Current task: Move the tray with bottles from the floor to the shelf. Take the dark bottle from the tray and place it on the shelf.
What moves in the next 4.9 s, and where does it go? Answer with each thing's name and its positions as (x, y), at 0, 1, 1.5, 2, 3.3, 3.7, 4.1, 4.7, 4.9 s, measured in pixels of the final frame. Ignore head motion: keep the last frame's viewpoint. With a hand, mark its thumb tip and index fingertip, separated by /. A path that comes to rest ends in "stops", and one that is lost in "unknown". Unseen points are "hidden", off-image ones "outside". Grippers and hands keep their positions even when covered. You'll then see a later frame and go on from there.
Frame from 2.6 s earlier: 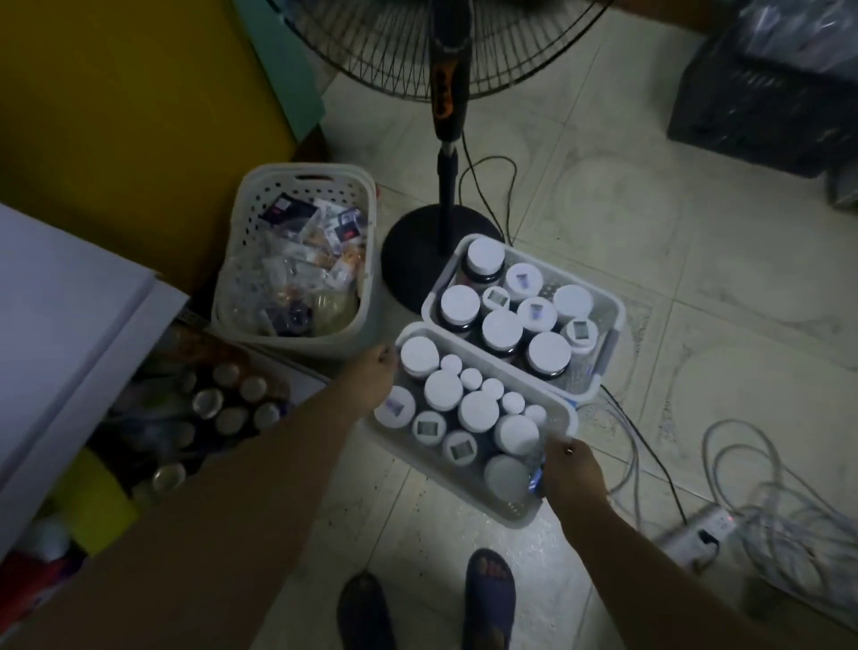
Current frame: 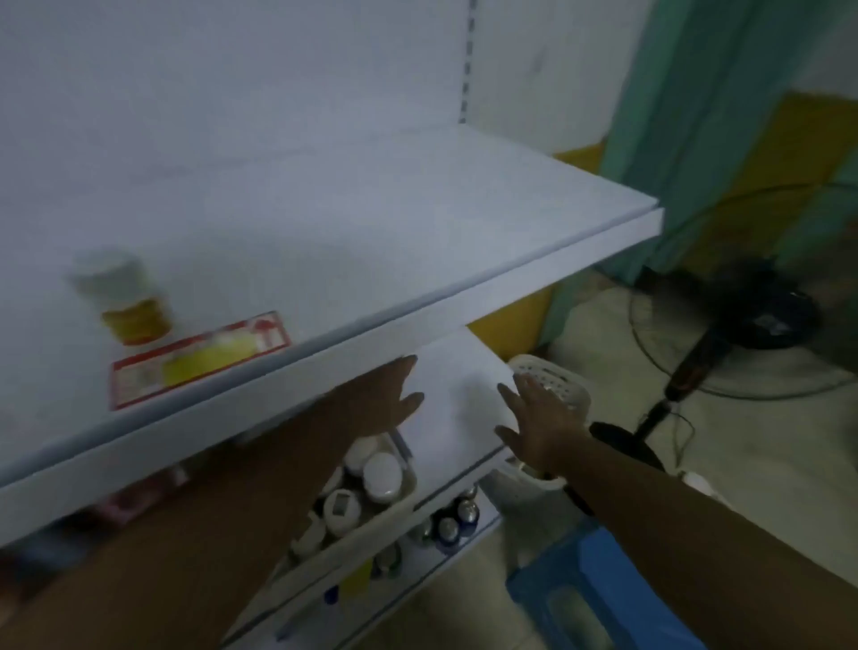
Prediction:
white plastic tray of dark and white bottles: hidden (738, 532) (731, 533) (723, 484) (477, 391) (483, 389) (491, 407) stops
dark bottle with pink label: (693, 539) (693, 539) (693, 539) (693, 539) (693, 539) (693, 539) (432, 431) (420, 408) (383, 455)
dark bottle with pink label: (729, 565) (729, 565) (729, 565) (729, 565) (729, 565) (729, 565) (469, 410) (460, 378) (430, 410)
left hand: (418, 391)/(407, 352) (689, 492)/(671, 466) (697, 512)/(678, 471) (665, 467)/(632, 432) (446, 399)/(409, 377) (453, 386)/(419, 362) (481, 425)/(457, 381) (489, 383)/(467, 360) (454, 398)/(429, 399)
right hand: (494, 420)/(501, 376) (775, 578)/(802, 602) (741, 554)/(774, 578) (736, 492)/(758, 490) (495, 365)/(509, 359) (488, 358)/(501, 342) (508, 403)/(498, 360) (493, 358)/(489, 337) (460, 374)/(455, 372)

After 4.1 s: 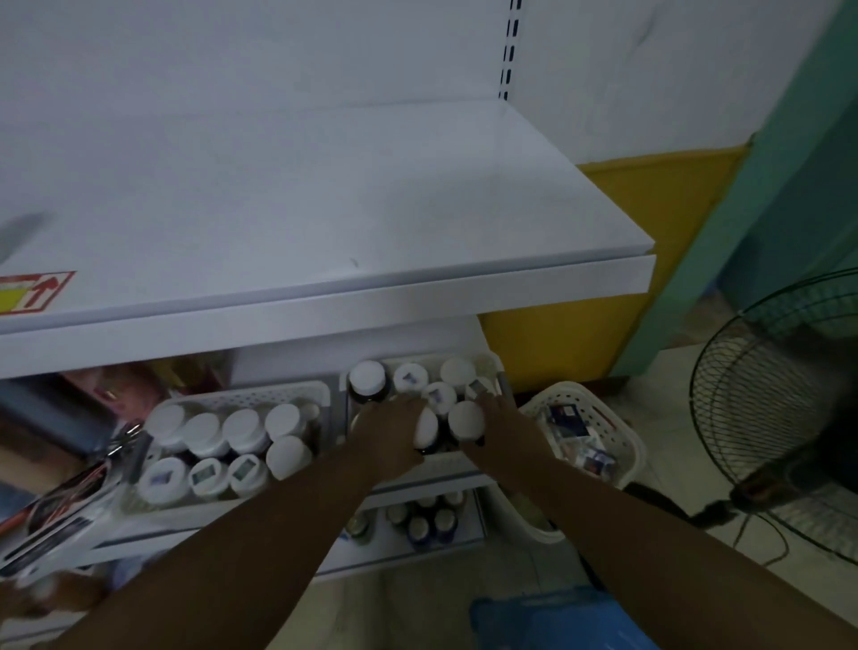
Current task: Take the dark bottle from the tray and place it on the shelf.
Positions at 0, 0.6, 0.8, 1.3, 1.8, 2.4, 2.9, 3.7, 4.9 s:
dark bottle with pink label: (424, 430) (399, 400) (330, 426) (29, 534) outside outside outside outside hidden
dark bottle with pink label: (466, 425) (448, 391) (380, 418) outside hidden hidden hidden outside outside
left hand: (422, 450)/(422, 393) (406, 412)/(399, 378) (310, 418)/(299, 407) outside unknown
right hand: (459, 438)/(475, 387) (425, 387)/(442, 361) (340, 394)/(342, 389) outside unknown

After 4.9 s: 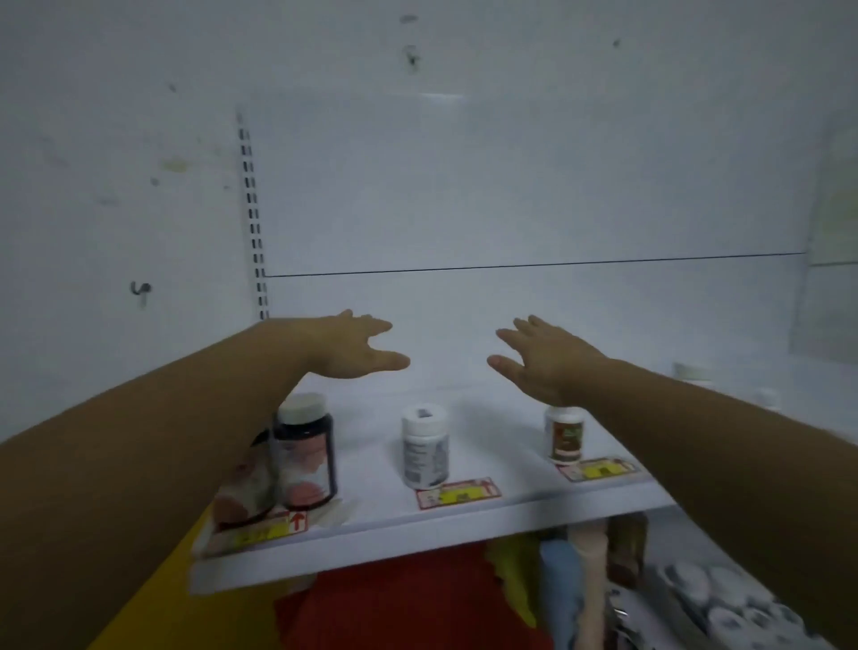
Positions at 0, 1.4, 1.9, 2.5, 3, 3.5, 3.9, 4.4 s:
dark bottle with pink label: hidden (834, 524) (811, 534) (805, 519) outside outside outside (666, 558)
dark bottle with pink label: hidden outside (844, 577) (845, 562) outside outside outside (619, 488)
left hand: (407, 356)/(390, 319) (855, 554)/(834, 538) (808, 540)/(794, 533) (808, 522)/(799, 516) (840, 518)/(825, 519) outside outside (612, 460)/(549, 469)
right hand: (489, 355)/(496, 322) outside (854, 588)/(835, 559) (847, 559)/(834, 544) outside outside outside (648, 419)/(565, 427)

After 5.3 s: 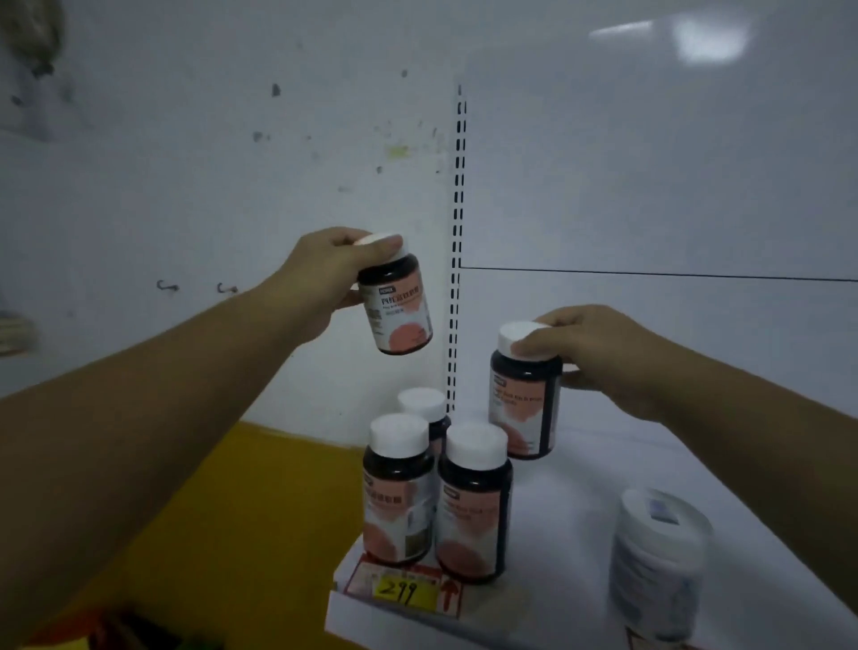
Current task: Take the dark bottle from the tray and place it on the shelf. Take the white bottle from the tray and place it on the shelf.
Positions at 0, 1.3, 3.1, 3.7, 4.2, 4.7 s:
dark bottle with pink label: (394, 295) (449, 390) stops
dark bottle with pink label: (523, 391) (492, 437) stops
left hand: (397, 237)/(391, 246) (591, 324)/(562, 293) unknown
right hand: (510, 351)/(514, 345) (672, 382)/(692, 333) unknown

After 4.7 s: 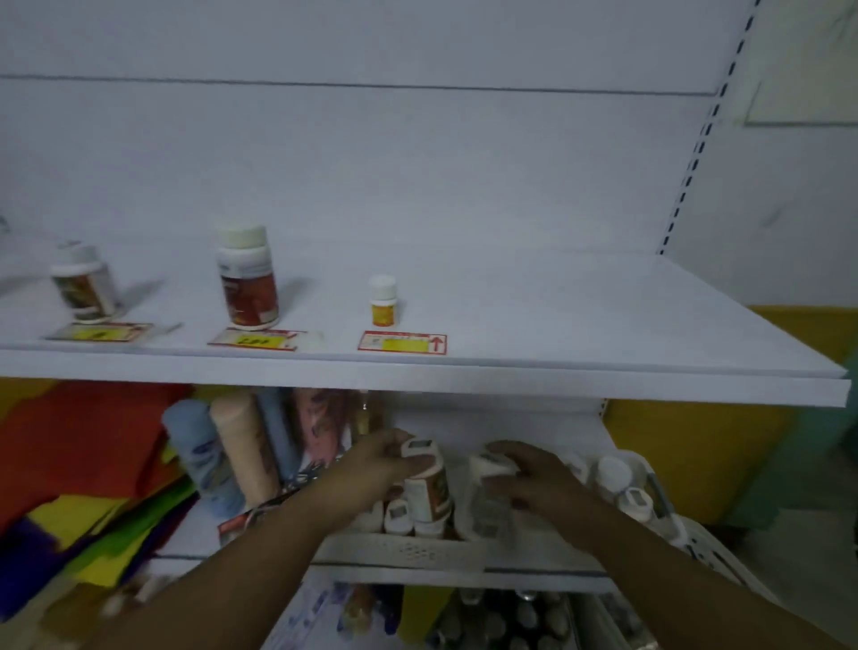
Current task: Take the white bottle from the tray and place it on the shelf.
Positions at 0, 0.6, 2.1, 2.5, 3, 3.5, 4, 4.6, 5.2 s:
small white bottle with orange and green label: (425, 480) (0, 475) (137, 263) (139, 284) stops
white bottle with gray print: (489, 493) (148, 448) (105, 164) outside outside outside stops
left hand: (430, 458)/(432, 450) outside/(89, 365) (150, 246)/(161, 227) (58, 202)/(87, 188) outside outside (62, 157)/(106, 135) (430, 333)/(462, 288) (554, 496)/(563, 484)
right hand: (481, 486)/(480, 452) (62, 392)/(122, 366) (45, 79)/(105, 112) outside outside outside/(6, 203) (92, 177)/(153, 140) (434, 364)/(474, 311) (646, 550)/(660, 539)

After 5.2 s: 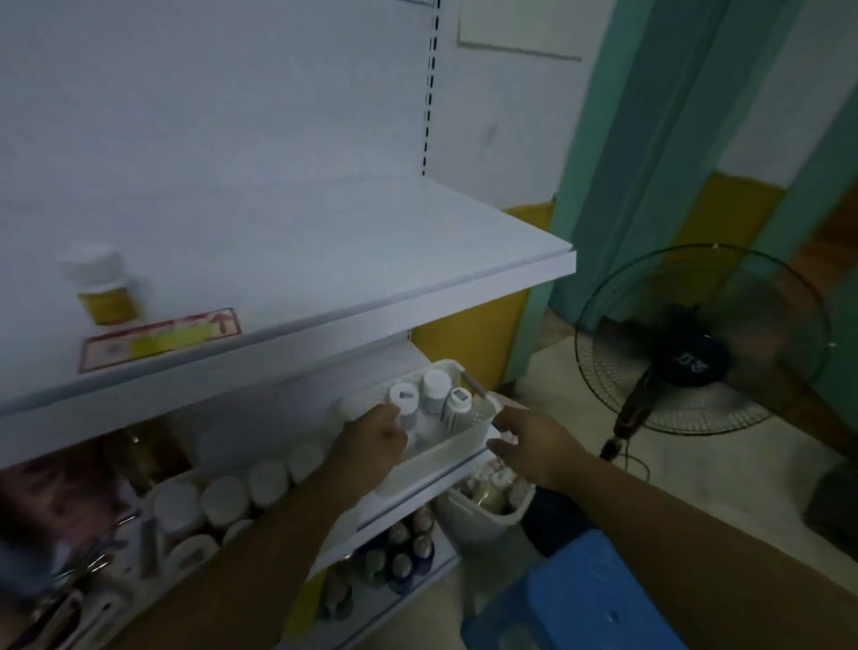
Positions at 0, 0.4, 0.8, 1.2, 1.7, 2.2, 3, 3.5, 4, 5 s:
white bottle with gray print: (404, 405) (404, 404) (397, 409) (393, 401) (369, 474) hidden hidden hidden hidden hidden
white bottle with gray print: (434, 391) (434, 391) (434, 385) (431, 388) (431, 429) hidden hidden hidden hidden hidden
left hand: (403, 432)/(407, 417) (415, 430)/(397, 399) (419, 418)/(386, 397) (419, 394)/(393, 388) (356, 448)/(363, 426) unknown
right hand: (486, 438)/(491, 422) (460, 416)/(460, 393) (432, 385)/(447, 362) (431, 393)/(443, 375) (442, 398)/(436, 391) unknown

